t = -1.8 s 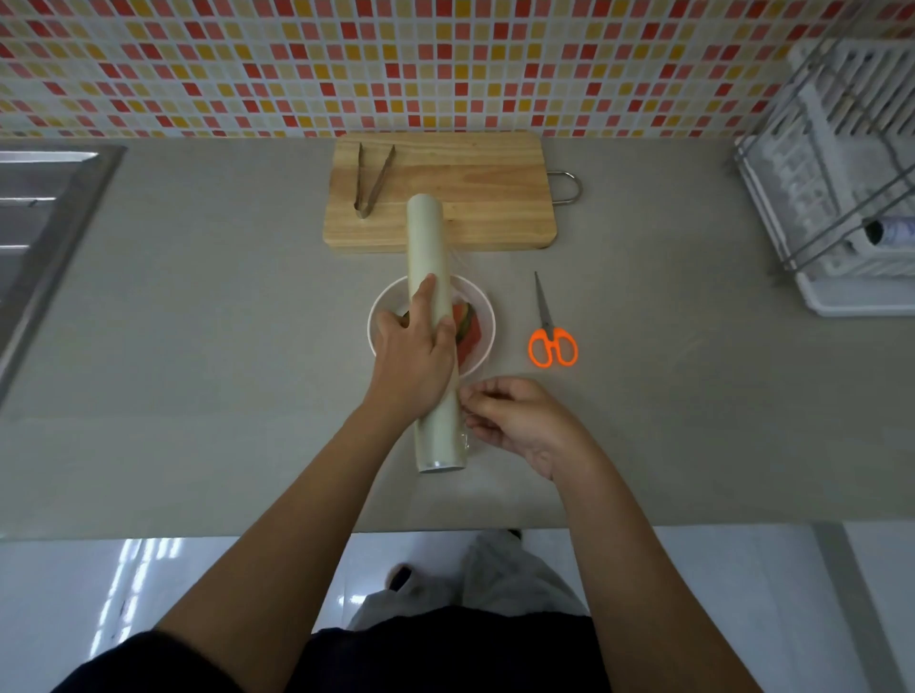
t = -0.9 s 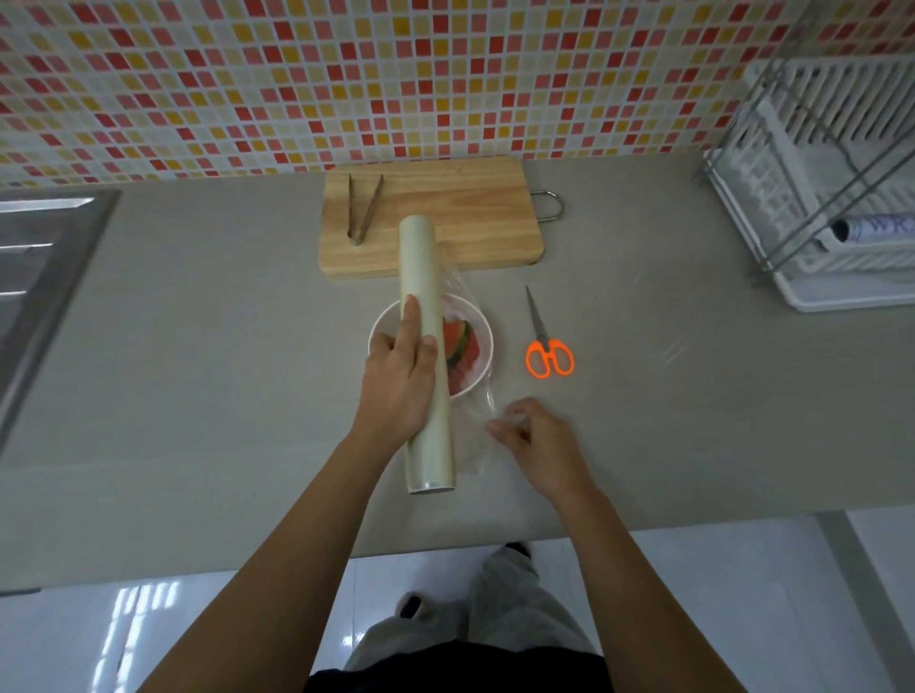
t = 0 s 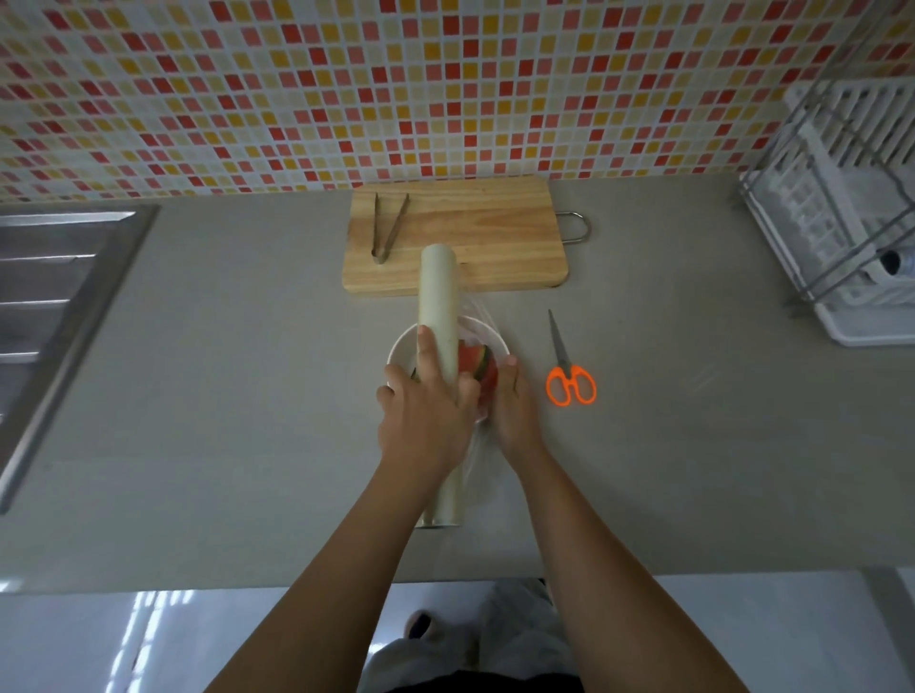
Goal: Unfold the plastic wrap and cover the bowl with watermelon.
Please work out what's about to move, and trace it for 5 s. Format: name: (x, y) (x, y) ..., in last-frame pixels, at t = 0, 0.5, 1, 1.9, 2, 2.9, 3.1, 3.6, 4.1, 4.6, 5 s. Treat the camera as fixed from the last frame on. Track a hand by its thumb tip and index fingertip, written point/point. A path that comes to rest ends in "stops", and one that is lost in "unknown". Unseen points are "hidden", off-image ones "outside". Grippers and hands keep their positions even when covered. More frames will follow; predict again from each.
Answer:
roll of plastic wrap: (439, 383) (413, 387) (408, 388) (377, 386) (368, 390) (367, 388) (373, 383) (377, 379) (368, 381) stops
white bowl of watermelon slices: (450, 370) (452, 371) (454, 371) (451, 371) (451, 371) (452, 368) (459, 361) (463, 352) stops
sheet of clear plastic film: (480, 381) (466, 377) (465, 381) (447, 382) (441, 383) (441, 385) (447, 378) (450, 366) stops
left hand: (450, 364)/(428, 340) (421, 365)/(380, 336) (431, 366)/(388, 351) (400, 382)/(361, 394) (381, 377)/(356, 397) (358, 380)/(355, 399) (383, 375)/(362, 393) (379, 387)/(363, 390) (376, 403)/(354, 406) (361, 402)/(351, 408) (357, 404)/(351, 406)
right hand: (511, 356)/(482, 378) (512, 357)/(485, 377) (515, 356)/(483, 371) (514, 355)/(490, 368) (516, 354)/(493, 368) (520, 353)/(507, 368) (530, 345)/(516, 357) (533, 337)/(519, 354) (532, 337)/(522, 352) (530, 335)/(516, 350) (527, 336)/(506, 343)

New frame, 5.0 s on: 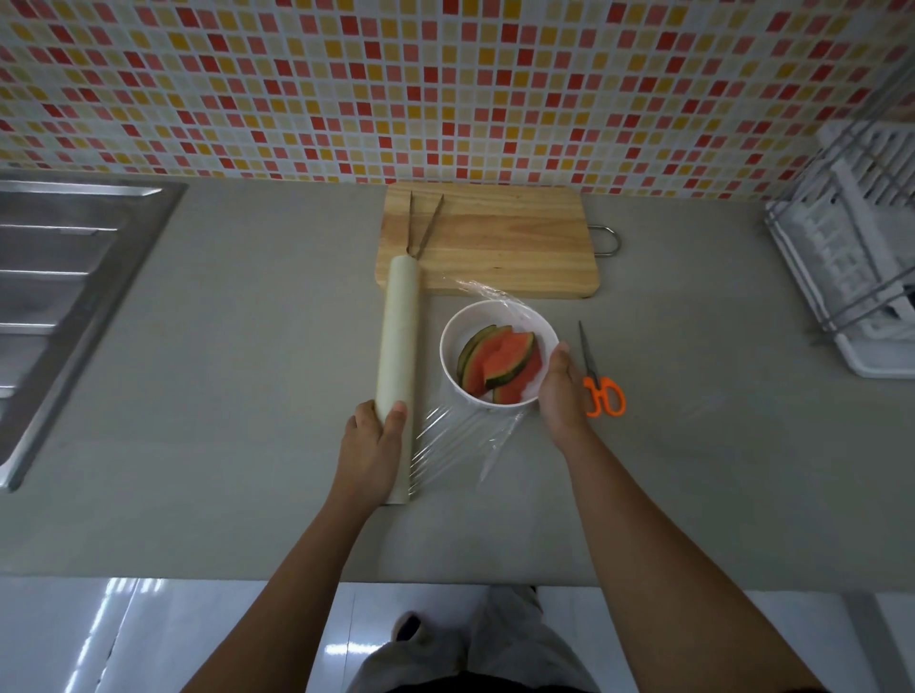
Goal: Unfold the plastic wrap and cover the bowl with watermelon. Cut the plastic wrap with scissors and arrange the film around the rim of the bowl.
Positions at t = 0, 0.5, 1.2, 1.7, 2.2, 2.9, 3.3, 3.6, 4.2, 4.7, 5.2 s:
orange-handled scissors: (596, 379) (594, 376) (499, 464) (419, 587) (411, 602) (398, 551) (405, 546) (400, 540) (404, 511) (403, 506) (401, 490)
right hand: (566, 345)/(540, 350) (594, 388)/(621, 387) (475, 478)/(482, 461) (397, 606)/(400, 601) (391, 619)/(390, 609) (378, 557)/(379, 552) (385, 557)/(385, 548) (378, 546)/(389, 544) (381, 517)/(398, 529) (380, 517)/(395, 523) (381, 488)/(394, 505)

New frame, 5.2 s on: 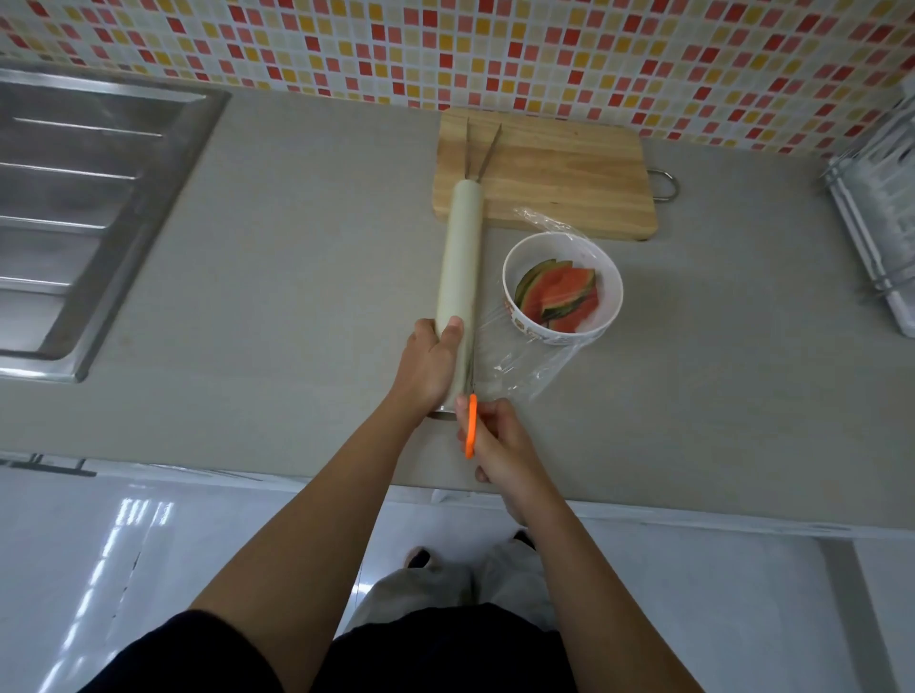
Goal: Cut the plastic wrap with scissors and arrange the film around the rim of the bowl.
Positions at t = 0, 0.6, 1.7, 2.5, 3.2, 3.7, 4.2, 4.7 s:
roll of plastic wrap: (459, 296) (458, 298) (457, 303) (447, 307) (443, 307) (440, 310) (423, 310) (401, 313)
orange-handled scissors: (472, 400) (474, 391) (483, 346) (472, 305) (463, 304) (468, 283) (457, 260) (452, 239)
left hand: (453, 314)/(446, 328) (450, 314)/(448, 328) (445, 318)/(445, 332) (429, 318)/(434, 330) (422, 316)/(429, 330) (414, 317)/(421, 330) (398, 317)/(405, 330) (372, 314)/(381, 330)
right hand: (456, 394)/(461, 415) (453, 391)/(465, 404) (468, 343)/(470, 359) (456, 295)/(455, 325) (446, 291)/(446, 323) (451, 269)/(443, 298) (442, 244)/(443, 274) (440, 223)/(440, 253)

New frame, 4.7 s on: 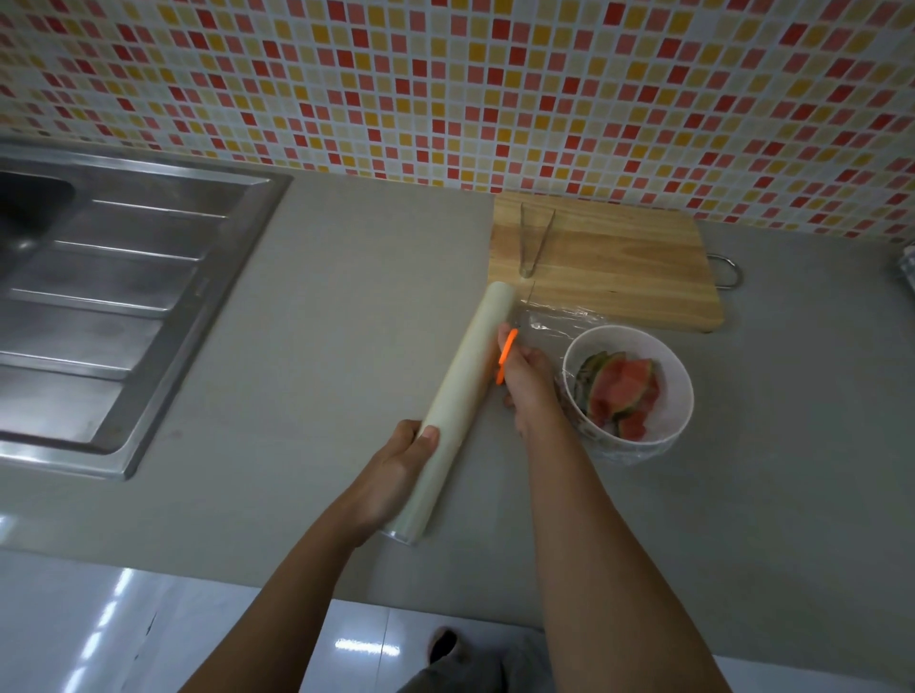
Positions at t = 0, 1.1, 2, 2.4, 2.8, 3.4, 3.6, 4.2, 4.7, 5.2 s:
roll of plastic wrap: (455, 409) (399, 380) (393, 381) stops
orange-handled scissors: (512, 336) (461, 415) stops
left hand: (433, 423)/(439, 437) (385, 404)/(383, 410) (390, 411)/(350, 387) (443, 355)/(432, 356) (547, 331)/(552, 390) (568, 315)/(596, 352) (568, 317)/(592, 347) (563, 317)/(578, 347) (554, 325)/(578, 351) (554, 326)/(568, 349)
right hand: (503, 323)/(503, 356) (456, 417)/(474, 420) (464, 424)/(480, 415) (584, 322)/(573, 331) (688, 317)/(655, 355) (622, 321)/(618, 352) (620, 324)/(624, 340) (641, 316)/(644, 329) (663, 328)/(655, 369) (666, 333)/(659, 359)

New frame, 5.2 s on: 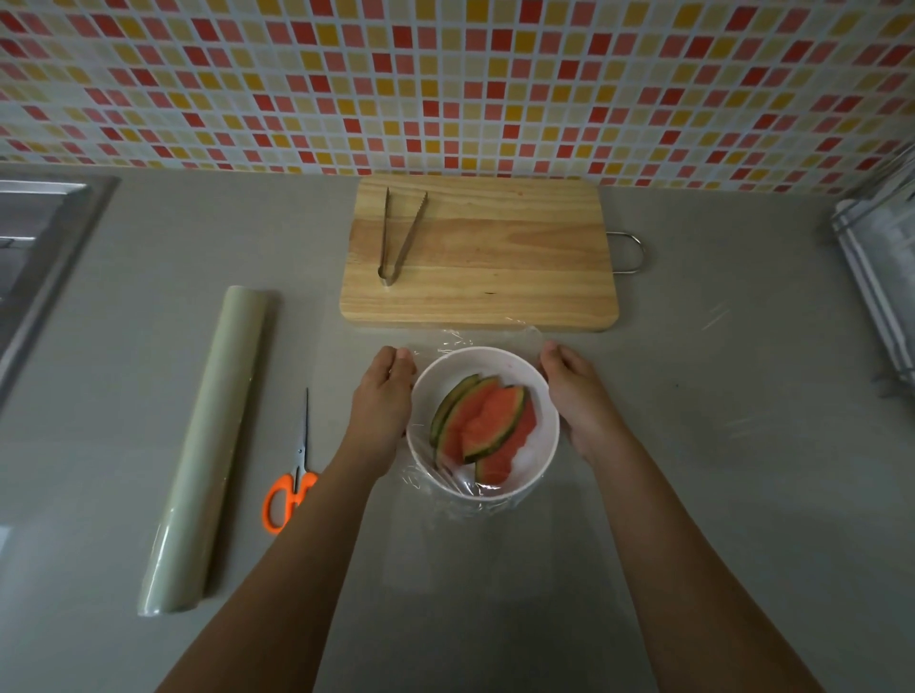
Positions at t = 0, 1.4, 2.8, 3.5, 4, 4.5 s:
left hand: (404, 352)/(423, 377) (421, 374)/(433, 347) (431, 353)/(453, 333) (408, 340)/(459, 364) (381, 348)/(416, 379) (377, 347)/(409, 332)
right hand: (543, 343)/(533, 376) (538, 371)/(517, 326) (561, 356)/(508, 336) (576, 337)/(515, 391) (601, 359)/(538, 407) (587, 365)/(516, 381)

